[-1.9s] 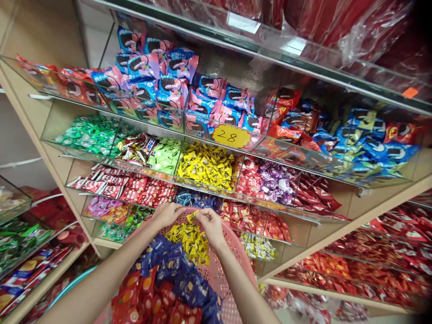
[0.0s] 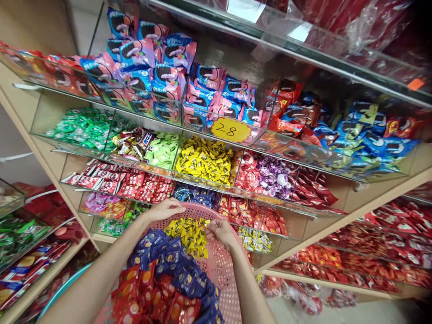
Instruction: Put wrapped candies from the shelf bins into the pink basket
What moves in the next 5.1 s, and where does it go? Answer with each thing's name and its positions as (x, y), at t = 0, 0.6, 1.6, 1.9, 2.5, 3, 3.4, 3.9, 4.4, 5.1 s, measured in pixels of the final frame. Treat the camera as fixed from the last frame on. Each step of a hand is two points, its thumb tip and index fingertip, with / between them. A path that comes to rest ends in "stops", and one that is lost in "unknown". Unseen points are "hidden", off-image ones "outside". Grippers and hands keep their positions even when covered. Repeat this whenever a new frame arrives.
pink perforated basket: (174, 280) (175, 279) (176, 270) (174, 265) (175, 256) (175, 260) (175, 270) (175, 274) (177, 272) (178, 266)
yellow wrapped candy: hidden hidden hidden hidden hidden (205, 162) (189, 203) (181, 218) (184, 218) (184, 213)
right hand: (206, 224)/(210, 228) (207, 227)/(210, 231) (206, 226)/(209, 235) (204, 204)/(207, 215) (197, 164)/(202, 168) (201, 161)/(204, 168) (191, 207)/(192, 205) (183, 221)/(185, 217) (189, 218)/(188, 223) (189, 214)/(188, 218)

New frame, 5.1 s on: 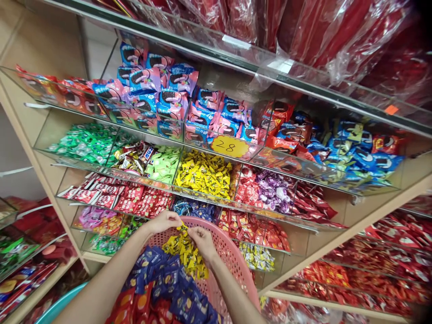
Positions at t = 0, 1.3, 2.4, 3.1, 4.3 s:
pink perforated basket: (177, 289) (176, 279) (175, 277) (176, 290) (173, 296)
yellow wrapped candy: hidden hidden (192, 179) (186, 221) (185, 224)
right hand: (189, 230)/(188, 234) (209, 239)/(208, 242) (192, 182)/(195, 185) (192, 215)/(192, 221) (191, 221)/(190, 224)

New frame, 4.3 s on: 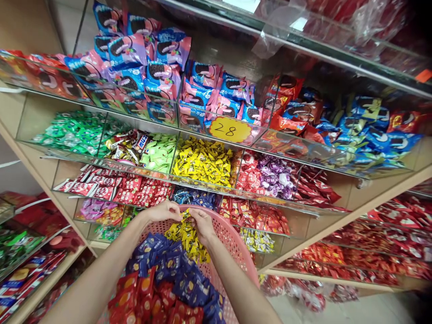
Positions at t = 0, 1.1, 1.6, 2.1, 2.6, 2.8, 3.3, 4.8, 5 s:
yellow wrapped candy: (185, 214) (208, 230) (205, 232) hidden hidden hidden hidden hidden hidden
yellow wrapped candy: hidden hidden hidden hidden hidden (190, 178) (191, 177) (190, 214) (189, 212)
right hand: (191, 210)/(190, 213) (210, 231)/(210, 235) (205, 229)/(206, 235) (207, 191)/(210, 200) (185, 169)/(190, 177) (183, 170)/(188, 178) (183, 169)/(190, 175) (199, 214)/(197, 219) (200, 217)/(196, 207)

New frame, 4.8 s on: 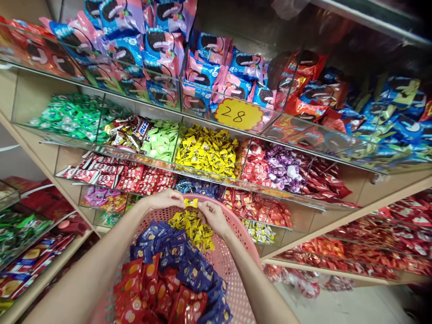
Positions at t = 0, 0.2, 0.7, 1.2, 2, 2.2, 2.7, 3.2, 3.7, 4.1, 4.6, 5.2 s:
pink perforated basket: (182, 272) (182, 272) (183, 272) (182, 271) (182, 274) (181, 272) (183, 270) (180, 262) (181, 260) (181, 260) (181, 268) (182, 273)
yellow wrapped candy: (192, 203) (191, 202) (193, 203) (189, 203) (190, 205) (199, 205) (211, 218) hidden hidden hidden hidden hidden
yellow wrapped candy: hidden hidden hidden hidden hidden hidden hidden hidden hidden (194, 154) (193, 203) (191, 205)
right hand: (201, 204)/(199, 209) (202, 207)/(198, 197) (199, 206)/(197, 210) (195, 205)/(195, 211) (196, 204)/(196, 208) (205, 203)/(205, 207) (211, 217)/(212, 225) (213, 210)/(212, 215) (188, 144)/(193, 155) (192, 145)/(193, 152) (200, 201)/(200, 204) (197, 201)/(197, 207)

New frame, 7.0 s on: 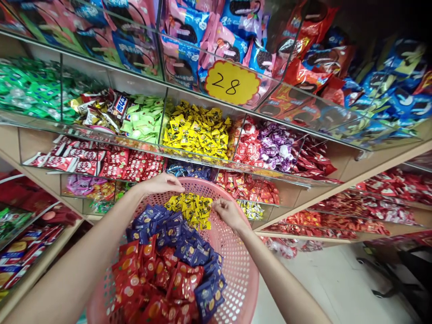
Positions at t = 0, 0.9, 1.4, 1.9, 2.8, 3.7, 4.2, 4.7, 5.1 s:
pink perforated basket: (177, 255) (177, 247) (178, 239) (178, 240) (178, 252) stops
yellow wrapped candy: hidden hidden hidden (183, 142) (184, 195) (184, 188) (183, 194) (184, 191) (186, 189)
right hand: (213, 203)/(214, 208) (209, 193)/(215, 204) (179, 137)/(194, 136) (181, 142)/(188, 141) (185, 197)/(189, 198) (188, 192)/(186, 194) (188, 196)/(188, 199) (189, 193)/(188, 195) (192, 191)/(191, 193)

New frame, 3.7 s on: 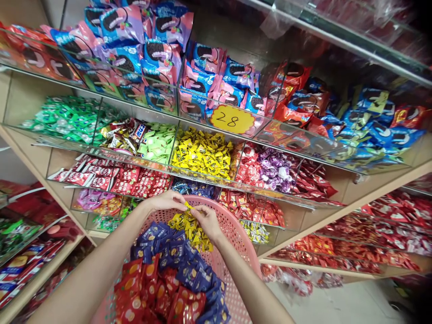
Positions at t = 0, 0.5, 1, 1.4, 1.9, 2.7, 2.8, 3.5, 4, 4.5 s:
pink perforated basket: (182, 273) (180, 275) (181, 274) (181, 274) (181, 275) (180, 275) (180, 274) (180, 270) (180, 268) (181, 264)
yellow wrapped candy: (188, 205) (188, 212) (188, 209) (190, 206) (190, 207) (203, 215) (203, 215) hidden hidden hidden
right hand: (192, 210)/(191, 212) (192, 214)/(192, 217) (193, 210)/(192, 213) (196, 209)/(195, 211) (194, 212)/(196, 214) (205, 216)/(207, 220) (204, 216)/(207, 220) (207, 213)/(210, 220) (195, 156)/(196, 166) (183, 157)/(187, 161)

